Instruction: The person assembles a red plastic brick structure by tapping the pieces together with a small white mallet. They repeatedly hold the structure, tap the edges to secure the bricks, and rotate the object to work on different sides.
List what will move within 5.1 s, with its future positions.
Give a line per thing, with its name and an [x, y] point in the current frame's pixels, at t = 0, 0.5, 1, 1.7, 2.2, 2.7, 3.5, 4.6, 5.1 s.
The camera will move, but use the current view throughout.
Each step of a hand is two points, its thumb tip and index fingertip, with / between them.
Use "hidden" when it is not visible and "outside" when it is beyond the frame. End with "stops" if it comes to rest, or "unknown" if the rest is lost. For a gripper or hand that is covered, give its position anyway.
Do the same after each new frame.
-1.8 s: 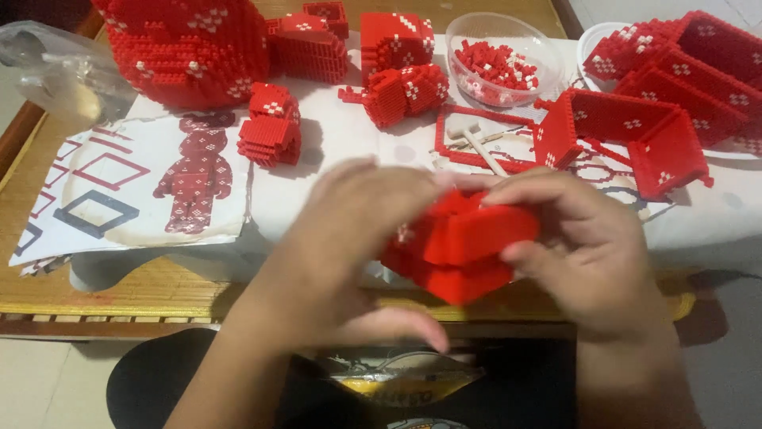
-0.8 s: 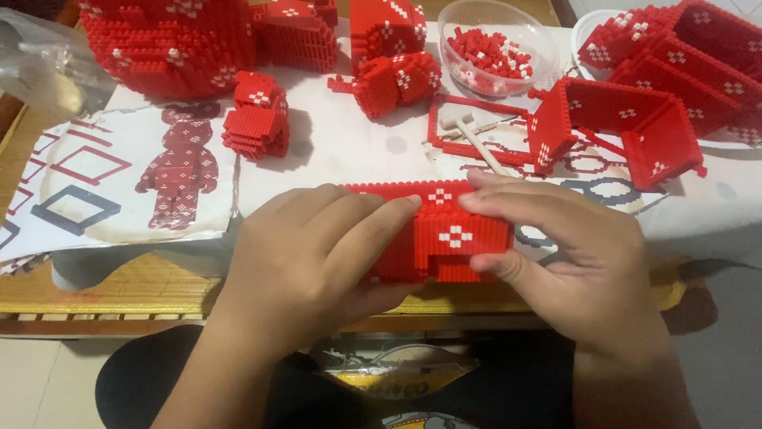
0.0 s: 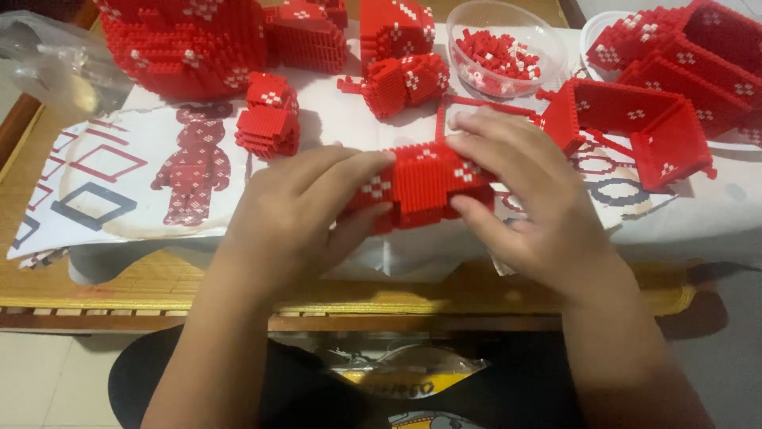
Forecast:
red rectangular brick structure: [417, 186] [405, 167] [406, 153] [400, 174] [404, 177] [453, 182] [450, 176] [452, 187] [401, 170]
left hand: [388, 199]/[380, 166] [376, 171]/[377, 139] [407, 225]/[386, 104] [386, 181]/[368, 150] [391, 184]/[373, 147] [400, 229]/[366, 119] [400, 261]/[349, 124] [324, 219]/[374, 149] [340, 144]/[347, 129]
right hand: [454, 200]/[452, 137] [443, 162]/[433, 135] [449, 156]/[442, 129] [415, 207]/[430, 137] [432, 196]/[423, 126] [492, 175]/[473, 122] [469, 204]/[517, 142] [621, 182]/[537, 170] [441, 186]/[444, 140]

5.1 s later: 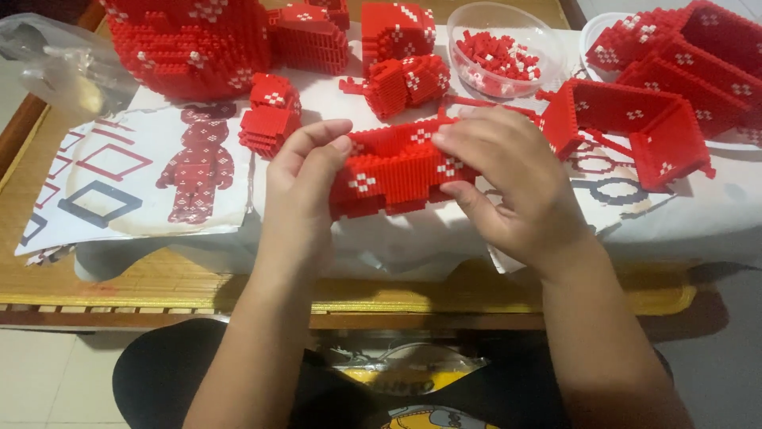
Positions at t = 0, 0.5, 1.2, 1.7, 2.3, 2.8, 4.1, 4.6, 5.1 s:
red rectangular brick structure: [402, 169] [403, 173] [417, 159] [413, 144] [386, 144] [379, 147] [376, 154] stops
small white mallet: [471, 131] [471, 131] [471, 131] [471, 131] [471, 131] [471, 131] [492, 144] [511, 124] [465, 162]
left hand: [343, 143]/[349, 128] [347, 144]/[355, 137] [375, 160]/[389, 137] [386, 179]/[391, 137] [364, 200]/[329, 104] [368, 200]/[325, 113] [360, 207]/[314, 113] [344, 178]/[329, 131] [358, 203]/[320, 111]
right hand: [442, 185]/[444, 139] [434, 191]/[440, 128] [457, 166]/[447, 132] [477, 166]/[431, 138] [419, 172]/[407, 173] [379, 203]/[370, 171] [523, 170]/[526, 181] [551, 174]/[523, 201] [520, 208]/[495, 215]

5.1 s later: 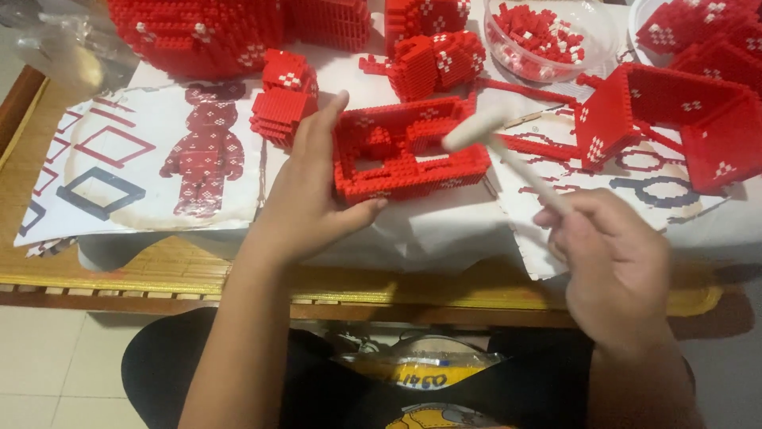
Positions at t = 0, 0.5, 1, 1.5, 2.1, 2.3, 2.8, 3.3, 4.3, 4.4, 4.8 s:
red rectangular brick structure: [410, 150] [411, 151] [411, 150] [410, 151] [409, 148] [410, 146] [410, 149] [410, 149] [396, 139] stops
small white mallet: [512, 161] [560, 163] [565, 158] [432, 209] [510, 172] [528, 187] [526, 154] [503, 109] [405, 86] [376, 125] [388, 146]
left hand: [385, 202]/[345, 97] [391, 195]/[350, 108] [391, 197]/[348, 106] [393, 208]/[347, 102] [396, 211]/[349, 104] [393, 211]/[340, 95] [388, 216]/[344, 104] [387, 217]/[346, 111] [391, 210]/[300, 74] stops
right hand: [572, 216]/[540, 220] [609, 228]/[576, 242] [590, 234]/[565, 238] [499, 247]/[479, 238] [550, 238]/[518, 245] [581, 233]/[563, 261] [567, 194]/[563, 198] [544, 155]/[537, 186] [456, 129]/[457, 152] [423, 158]/[447, 179] [448, 168]/[460, 194]

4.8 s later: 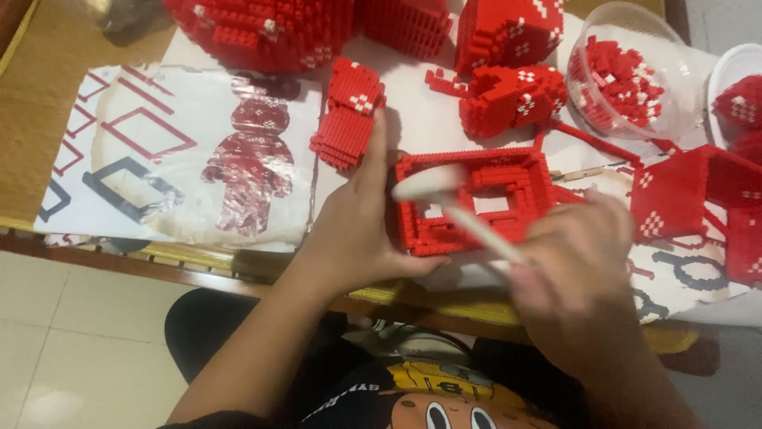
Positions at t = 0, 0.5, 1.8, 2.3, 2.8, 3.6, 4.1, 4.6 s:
red rectangular brick structure: [473, 200] [477, 201] [481, 204] [500, 235] [529, 222] [538, 246] [538, 254] [552, 278]
small white mallet: [467, 217] [481, 271] [646, 236] [631, 209] [711, 200] stops
left hand: [448, 268]/[378, 110] [443, 273]/[386, 114] [453, 259]/[430, 147] [463, 253]/[438, 166] [498, 209]/[464, 171] [491, 274]/[504, 218] [518, 288]/[522, 230] [492, 311]/[506, 234]
right hand: [529, 259]/[528, 276] [538, 308]/[533, 314] [638, 295]/[618, 296] [618, 246]/[626, 242] [618, 268]/[689, 215] [536, 328]/[582, 216] [527, 284]/[573, 230] [591, 368]/[630, 238]

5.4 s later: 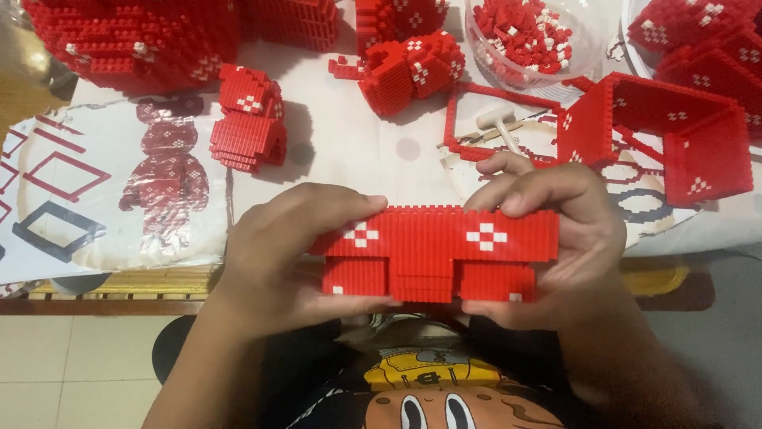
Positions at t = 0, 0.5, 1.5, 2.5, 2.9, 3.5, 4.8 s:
red rectangular brick structure: [431, 253] [430, 259] [396, 186] [393, 161] stops
small white mallet: [505, 133] [505, 133] [505, 133] [515, 157] [522, 152] [505, 167] [543, 136]
left hand: [396, 295]/[373, 207] [375, 335]/[345, 224] [421, 237]/[360, 140] [431, 199]/[385, 107] stops
right hand: [469, 297]/[516, 211] [489, 347]/[540, 169] [454, 207]/[444, 206] [527, 207]/[545, 187] [554, 207]/[568, 198] [551, 218]/[533, 226] [557, 251]/[543, 234]

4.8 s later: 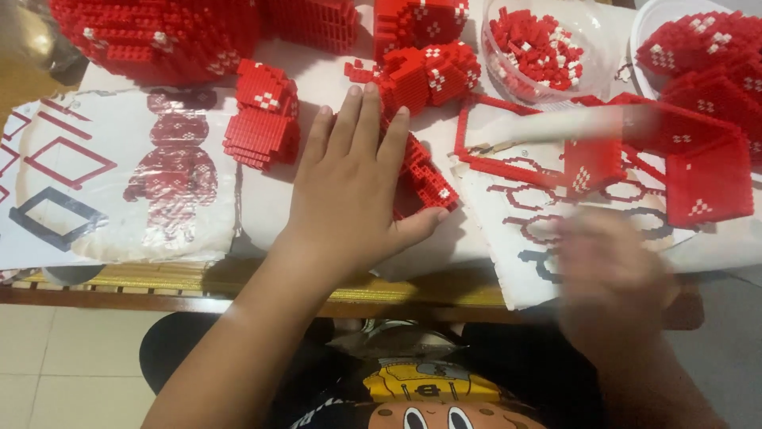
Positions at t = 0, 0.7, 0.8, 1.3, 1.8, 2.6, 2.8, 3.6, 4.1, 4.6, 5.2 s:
red rectangular brick structure: [408, 169] [410, 169] [410, 170] [410, 173] [403, 173] [385, 169] [383, 169] [391, 170] [393, 169] [394, 169] [405, 187]
small white mallet: [566, 149] [581, 183] [488, 214] [482, 204] [460, 179] [440, 213] [444, 209] [470, 247] [500, 232] [578, 207] [529, 180]
left hand: [443, 209]/[402, 111] [446, 209]/[403, 111] [453, 222]/[403, 113] [431, 235]/[405, 106] [433, 242]/[381, 87] [423, 247]/[371, 145] [420, 246]/[369, 145] [422, 247]/[370, 146] [421, 246]/[371, 146] [419, 246]/[372, 145] [419, 281]/[386, 159]
right hand: [567, 263]/[552, 246] [608, 253]/[582, 253] [539, 264]/[531, 254] [540, 246]/[518, 243] [516, 219]/[494, 222] [514, 252]/[493, 244] [499, 249]/[489, 238] [531, 279]/[522, 265] [567, 260]/[545, 263] [599, 272]/[592, 273] [541, 213]/[552, 213]

